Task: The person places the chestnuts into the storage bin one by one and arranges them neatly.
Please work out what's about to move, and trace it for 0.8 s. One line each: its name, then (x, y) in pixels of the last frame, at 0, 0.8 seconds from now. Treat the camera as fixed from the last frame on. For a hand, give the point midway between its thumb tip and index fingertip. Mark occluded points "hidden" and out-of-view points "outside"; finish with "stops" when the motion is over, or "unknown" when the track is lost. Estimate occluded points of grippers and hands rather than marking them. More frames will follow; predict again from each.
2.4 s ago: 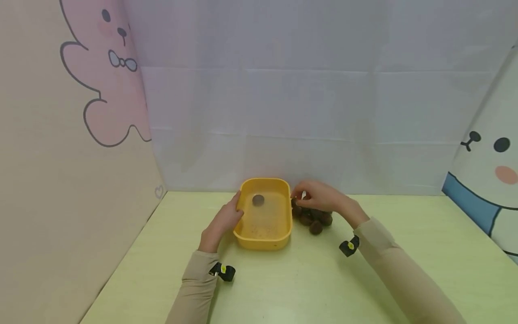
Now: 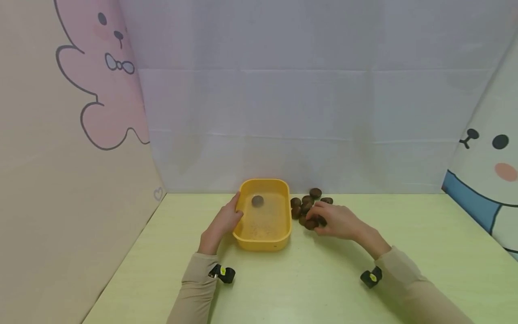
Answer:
brown chestnut: (311, 223) (285, 205)
right hand: (310, 226) (285, 209)

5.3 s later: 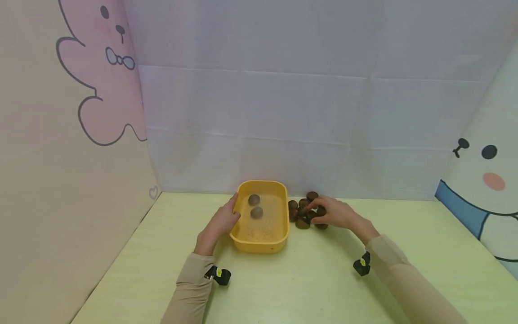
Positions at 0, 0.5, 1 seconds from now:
brown chestnut: (312, 214) (313, 213) (307, 205)

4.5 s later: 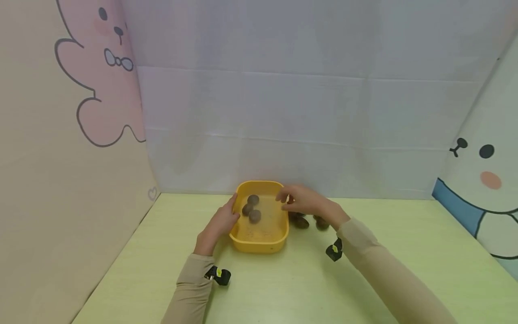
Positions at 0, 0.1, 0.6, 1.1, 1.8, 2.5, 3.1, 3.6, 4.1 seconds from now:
brown chestnut: (322, 223) (322, 223) (322, 223) (322, 223) (322, 223) (323, 225) (321, 222) (311, 215) (304, 208)
right hand: (278, 204) (280, 205) (292, 209) (307, 214) (319, 220) (322, 224) (320, 222) (311, 216) (301, 210)

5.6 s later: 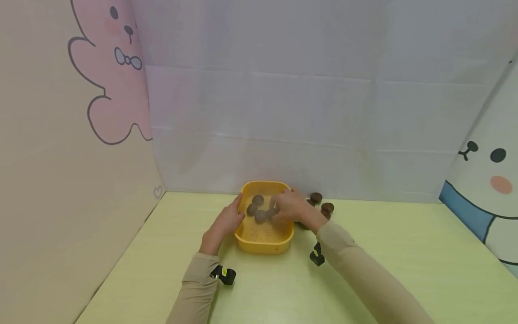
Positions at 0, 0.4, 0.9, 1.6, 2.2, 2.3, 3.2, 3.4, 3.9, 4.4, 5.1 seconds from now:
brown chestnut: (261, 217) (255, 218) (250, 219) stops
brown chestnut: (273, 213) (265, 217) (254, 226) stops
brown chestnut: (307, 225) (307, 225) (307, 225) (307, 225) (307, 225) (307, 225) (307, 225) (307, 225) (306, 224) (308, 223) (309, 215)
right hand: (271, 214) (264, 219) (255, 224) (254, 218) (285, 204) (289, 205) (307, 215) (308, 217) (306, 221) (306, 224) (305, 218)

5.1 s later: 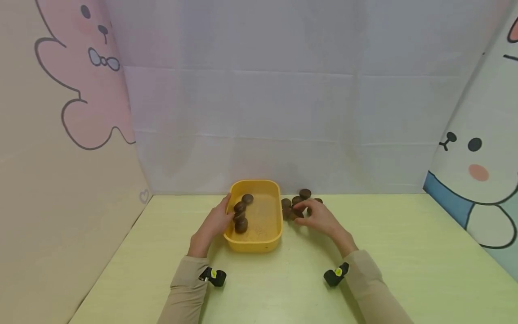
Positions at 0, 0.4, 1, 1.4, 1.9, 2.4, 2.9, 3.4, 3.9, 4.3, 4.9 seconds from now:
brown chestnut: (298, 212) (296, 208) (281, 199) (270, 196) (261, 194) (257, 195) (256, 201) stops
right hand: (294, 215) (289, 211) (279, 200) (268, 197) (259, 196) (253, 199) (252, 198) (263, 191) (276, 189) (285, 193) (294, 205)

